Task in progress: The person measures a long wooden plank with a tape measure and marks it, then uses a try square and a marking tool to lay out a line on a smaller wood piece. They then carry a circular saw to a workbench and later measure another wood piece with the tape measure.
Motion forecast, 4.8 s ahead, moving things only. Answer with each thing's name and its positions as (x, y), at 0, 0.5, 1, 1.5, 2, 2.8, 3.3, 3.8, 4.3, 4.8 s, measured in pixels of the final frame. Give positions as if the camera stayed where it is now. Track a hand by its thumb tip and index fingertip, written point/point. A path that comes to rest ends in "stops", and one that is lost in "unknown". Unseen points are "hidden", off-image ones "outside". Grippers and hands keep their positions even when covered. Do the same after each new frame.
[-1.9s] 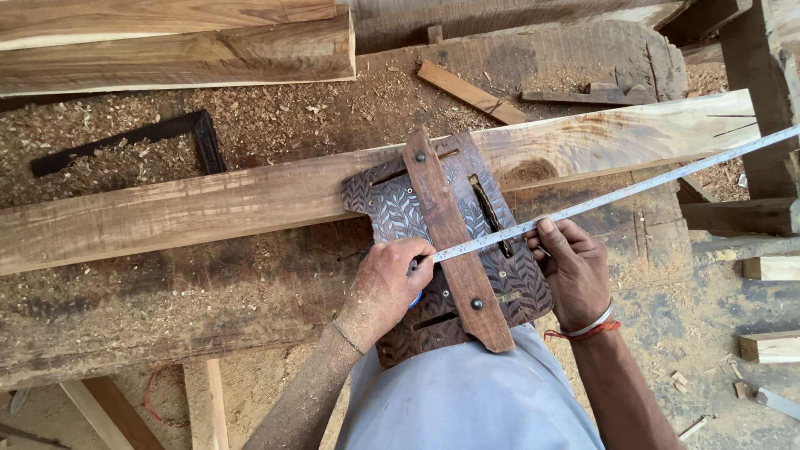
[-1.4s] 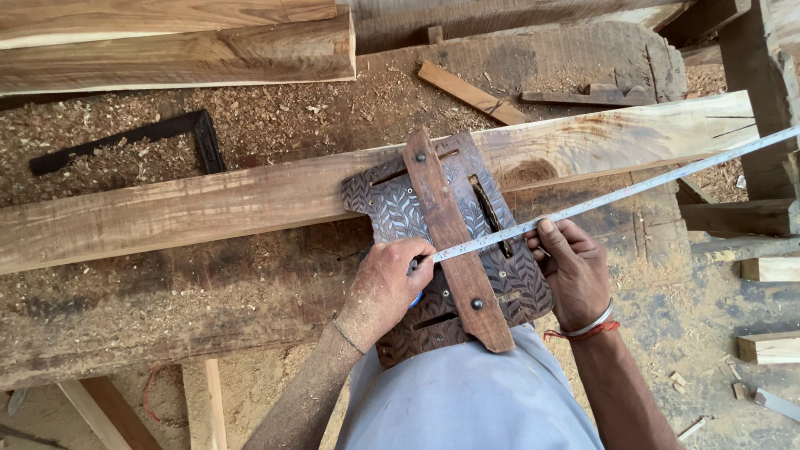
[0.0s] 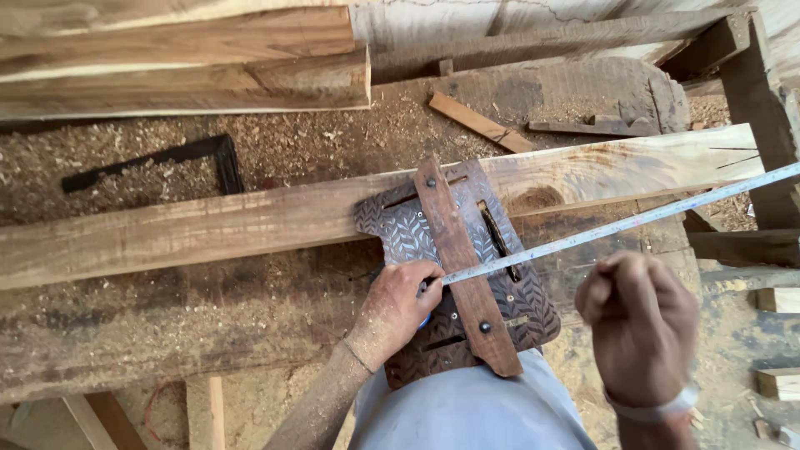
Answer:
blue and white tape measure: (424, 307) (423, 307) (426, 307) (399, 250) (397, 251) (390, 259) (402, 255) stops
left hand: (441, 282)/(440, 276) (439, 283)/(438, 279) (441, 284)/(440, 280) (414, 223)/(417, 222) (417, 227)/(417, 231) (411, 236)/(413, 237) (422, 229)/(420, 235) stops

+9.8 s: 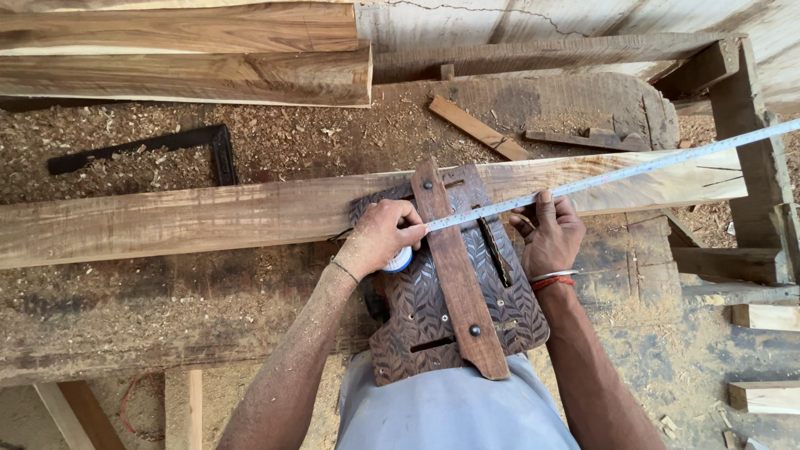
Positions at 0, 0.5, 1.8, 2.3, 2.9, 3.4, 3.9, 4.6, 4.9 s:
blue and white tape measure: (399, 257) (399, 258) hidden (323, 286) stops
left hand: (423, 230)/(413, 234) (423, 230)/(413, 234) (352, 251)/(346, 245) (479, 378)/(480, 316) (466, 362)/(487, 311) (457, 359)/(487, 311) (459, 359)/(489, 310) (470, 361)/(486, 305) (454, 286)/(447, 256)
right hand: (548, 193)/(536, 203) (549, 193)/(536, 204) (489, 348)/(483, 350) (484, 339)/(476, 341) (489, 330)/(473, 341) (493, 330)/(481, 341) (498, 328)/(485, 340) (536, 314)/(524, 319) (555, 201)/(546, 196)

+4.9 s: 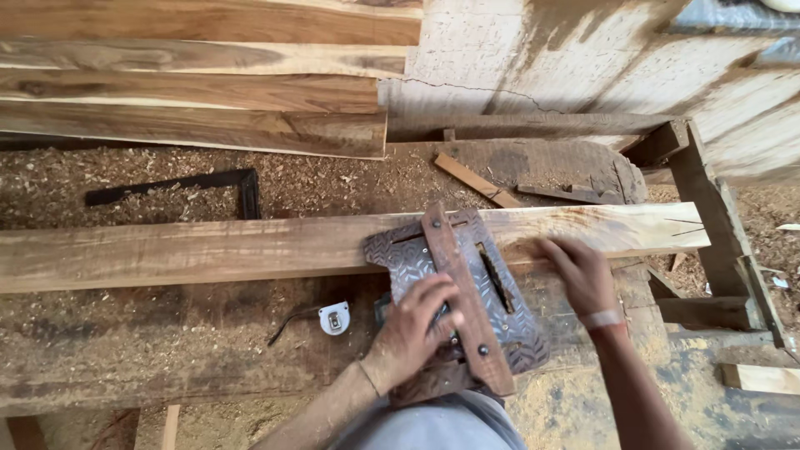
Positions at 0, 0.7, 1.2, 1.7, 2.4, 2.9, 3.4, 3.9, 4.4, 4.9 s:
circular saw with patterned base plate and wooden fence: (455, 301) (442, 327) (430, 329) (430, 326) (433, 332) (437, 325) (455, 310) (449, 304) stops
short light-brown wood strip: (476, 181) (476, 181) (476, 181) (476, 181) (476, 181) (471, 183) (470, 159) (487, 173) (500, 309) (495, 303)
left hand: (459, 320)/(451, 295) (439, 245)/(419, 220) (435, 238)/(421, 215) (435, 239)/(423, 216) (437, 240)/(427, 219) (437, 236)/(427, 218) (442, 228)/(431, 211) (437, 226)/(428, 211) (448, 279)/(440, 256) (496, 337)/(484, 310)
right hand: (546, 247)/(538, 244) (438, 215)/(434, 217) (448, 232)/(434, 228) (445, 247)/(432, 241) (447, 261)/(438, 249) (479, 192)/(476, 184) (481, 169)/(477, 176) (510, 208)/(506, 187) (514, 361)/(516, 324) (505, 362)/(503, 333)

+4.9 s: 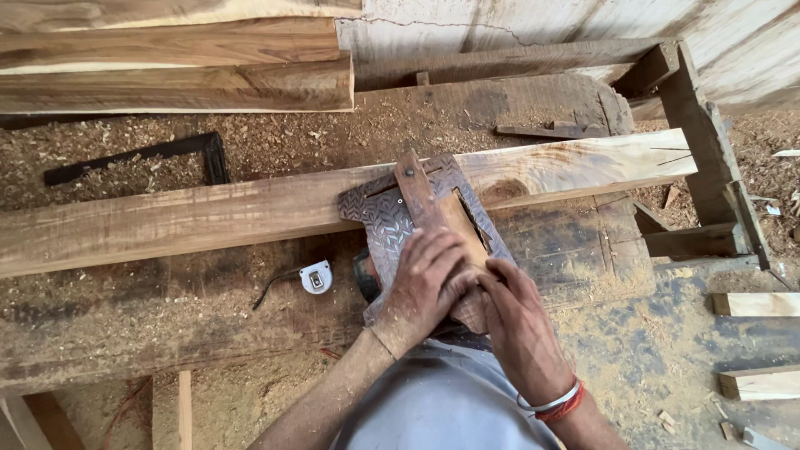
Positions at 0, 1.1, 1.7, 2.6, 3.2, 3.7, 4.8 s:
circular saw with patterned base plate and wooden fence: (428, 245) (425, 252) (429, 252) (441, 244) stops
short light-brown wood strip: (468, 240) (481, 259) (482, 251) (485, 243) stops
left hand: (477, 278)/(464, 253) (472, 314)/(489, 275) (479, 304)/(495, 265) (488, 289)/(508, 249) (488, 287)/(509, 244) (493, 284)/(510, 244) (497, 285)/(513, 244)
right hand: (484, 300)/(482, 273) (486, 310)/(477, 302) (482, 325)/(478, 309) (492, 313)/(484, 326) (491, 311)/(483, 324) stops

